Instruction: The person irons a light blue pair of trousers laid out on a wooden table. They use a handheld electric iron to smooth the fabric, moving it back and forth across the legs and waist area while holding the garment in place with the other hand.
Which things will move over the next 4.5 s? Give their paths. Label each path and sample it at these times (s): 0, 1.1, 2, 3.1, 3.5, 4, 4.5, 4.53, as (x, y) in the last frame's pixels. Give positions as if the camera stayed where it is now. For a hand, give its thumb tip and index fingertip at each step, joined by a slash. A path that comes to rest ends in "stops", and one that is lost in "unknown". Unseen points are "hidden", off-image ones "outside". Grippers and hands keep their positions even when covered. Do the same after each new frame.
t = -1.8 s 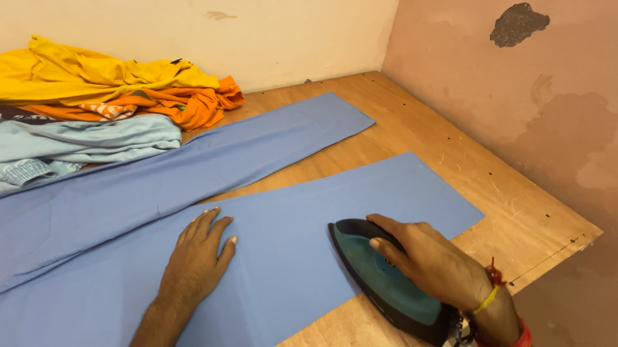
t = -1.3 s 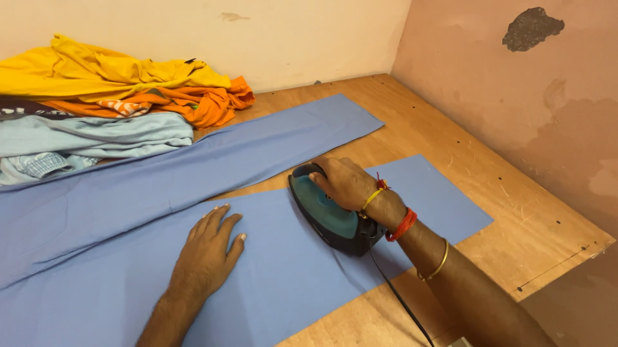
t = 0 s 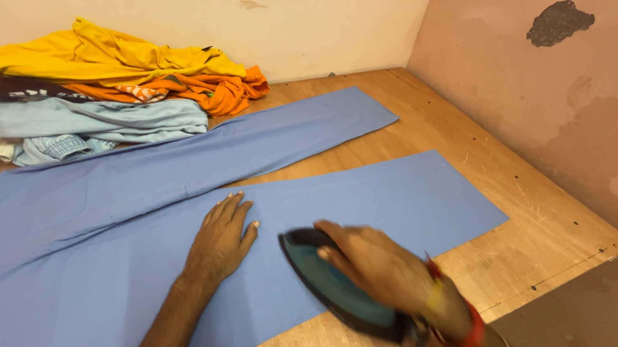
teal and black electric iron: (346, 285) (405, 159) (320, 178) (456, 182) (489, 210) (439, 208) (292, 204) (282, 203)
left hand: (255, 225)/(248, 203) (249, 223)/(235, 199) (250, 224)/(233, 197) (248, 225)/(236, 200) (249, 225)/(236, 199) (145, 270)/(139, 236) outside outside
right hand: (321, 253)/(317, 223) (397, 145)/(378, 135) (312, 166)/(297, 155) (446, 153)/(447, 136) (477, 177)/(481, 164) (424, 191)/(413, 169) (271, 199)/(252, 180) (260, 199)/(241, 180)

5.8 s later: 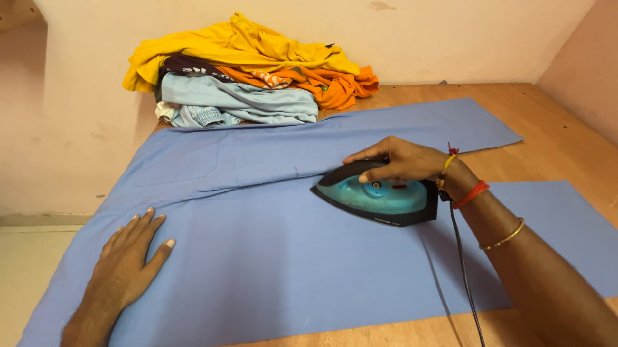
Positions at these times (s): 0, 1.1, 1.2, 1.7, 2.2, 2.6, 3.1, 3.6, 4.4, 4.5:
teal and black electric iron: (380, 195) (568, 303) outside outside outside outside stops
light blue trousers: (297, 198) (297, 198) (297, 198) (297, 198) (297, 198) (307, 213) (283, 220) (281, 222) (269, 207) (268, 209)
left hand: (170, 243)/(161, 218) (186, 251)/(181, 223) (226, 255)/(226, 227) (493, 297)/(504, 264) (459, 292)/(466, 258) (351, 274)/(346, 235) (273, 308)/(264, 254) (264, 294)/(260, 272) (300, 183)/(306, 176) (293, 188)/(300, 183)
right hand: (360, 183)/(342, 165) (571, 286)/(540, 253) outside outside outside (435, 273)/(435, 228) (419, 284)/(421, 235) (462, 254)/(454, 225) (506, 136)/(506, 134) (511, 137)/(511, 136)

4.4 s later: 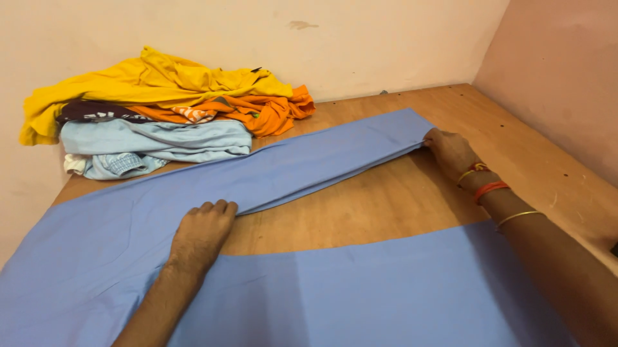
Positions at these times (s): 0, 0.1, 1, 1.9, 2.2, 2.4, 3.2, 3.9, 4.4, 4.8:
teal and black electric iron: (615, 250) (615, 250) (615, 250) (615, 250) outside (572, 197) (325, 164) (303, 163) (379, 163) (405, 162)
light blue trousers: (208, 246) (206, 248) (253, 245) (266, 252) stops
left hand: (218, 225)/(225, 216) (208, 233)/(216, 226) (162, 248)/(143, 215) (231, 211)/(215, 194) (258, 212)/(241, 186) (259, 212)/(241, 186) (253, 211)/(235, 185) stops
right hand: (428, 142)/(429, 139) (433, 143)/(434, 141) (415, 147)/(410, 134) outside outside (581, 181)/(601, 158) (294, 151)/(324, 142) (272, 155)/(301, 142) (355, 154)/(375, 140) (383, 141)/(401, 140)

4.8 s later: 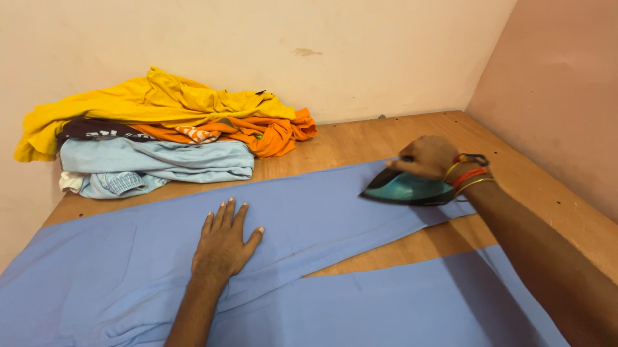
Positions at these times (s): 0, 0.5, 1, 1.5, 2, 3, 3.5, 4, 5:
teal and black electric iron: (410, 185) (326, 229) (426, 188) (317, 214) (304, 197) (361, 178) (396, 180) (433, 183) (418, 212)
left hand: (261, 230)/(243, 203) (260, 231)/(245, 204) (261, 231)/(244, 205) (259, 229)/(243, 203) (250, 223)/(241, 204) (249, 228)/(240, 205) (249, 227)/(238, 204) stops
right hand: (390, 165)/(406, 164) (302, 213)/(329, 204) (407, 170)/(427, 170) (293, 201)/(321, 192) (277, 181)/(306, 175) (346, 158)/(360, 152) (378, 161)/(394, 161) (414, 163)/(432, 165) (401, 193)/(421, 189)

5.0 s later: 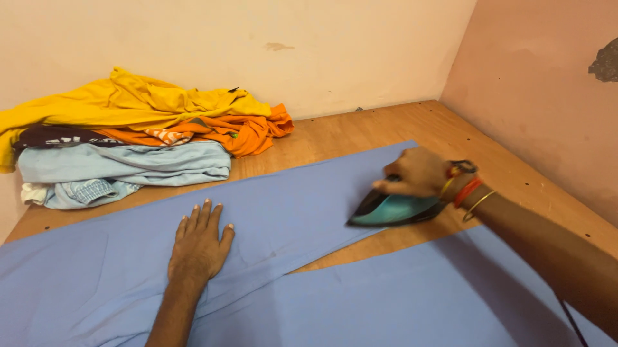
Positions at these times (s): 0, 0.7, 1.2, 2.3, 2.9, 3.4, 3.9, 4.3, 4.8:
teal and black electric iron: (396, 205) (417, 178) (305, 212) (246, 228) (223, 195) (166, 215) (150, 213) (242, 208) (198, 236)
left hand: (229, 226)/(217, 205) (229, 227)/(217, 204) (230, 228)/(217, 206) (153, 240)/(157, 225) (68, 285)/(63, 258) (71, 284)/(62, 258) (67, 284)/(58, 257) stops
right hand: (378, 187)/(399, 183) (397, 155)/(416, 156) (283, 196)/(309, 187) (218, 215)/(248, 200) (190, 176)/(227, 169) (127, 202)/(167, 188) (107, 198)/(154, 186) (213, 193)/(238, 180) (162, 225)/(200, 207)

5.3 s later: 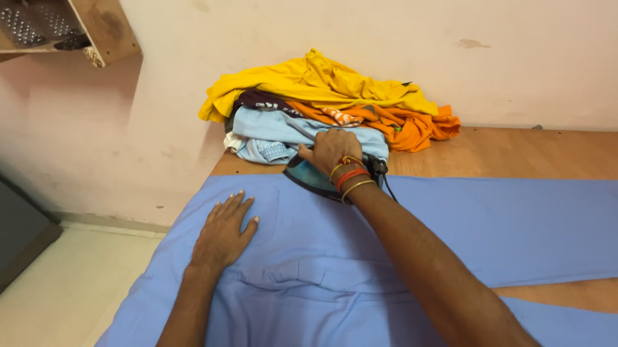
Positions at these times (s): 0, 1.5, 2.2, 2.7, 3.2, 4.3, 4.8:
teal and black electric iron: (323, 176) (329, 227) (367, 179) (483, 196) (440, 208) (506, 192) (500, 209)
left hand: (256, 221)/(249, 198) (254, 220)/(250, 199) (256, 218)/(252, 196) (250, 220)/(247, 199) (282, 223)/(279, 199) (279, 226)/(274, 200) (285, 227)/(279, 198)
right hand: (297, 149)/(325, 152) (306, 209)/(336, 202) (342, 152)/(371, 155) (463, 171)/(486, 170) (420, 185)/(444, 182) (486, 167)/(510, 166) (480, 183)/(499, 179)

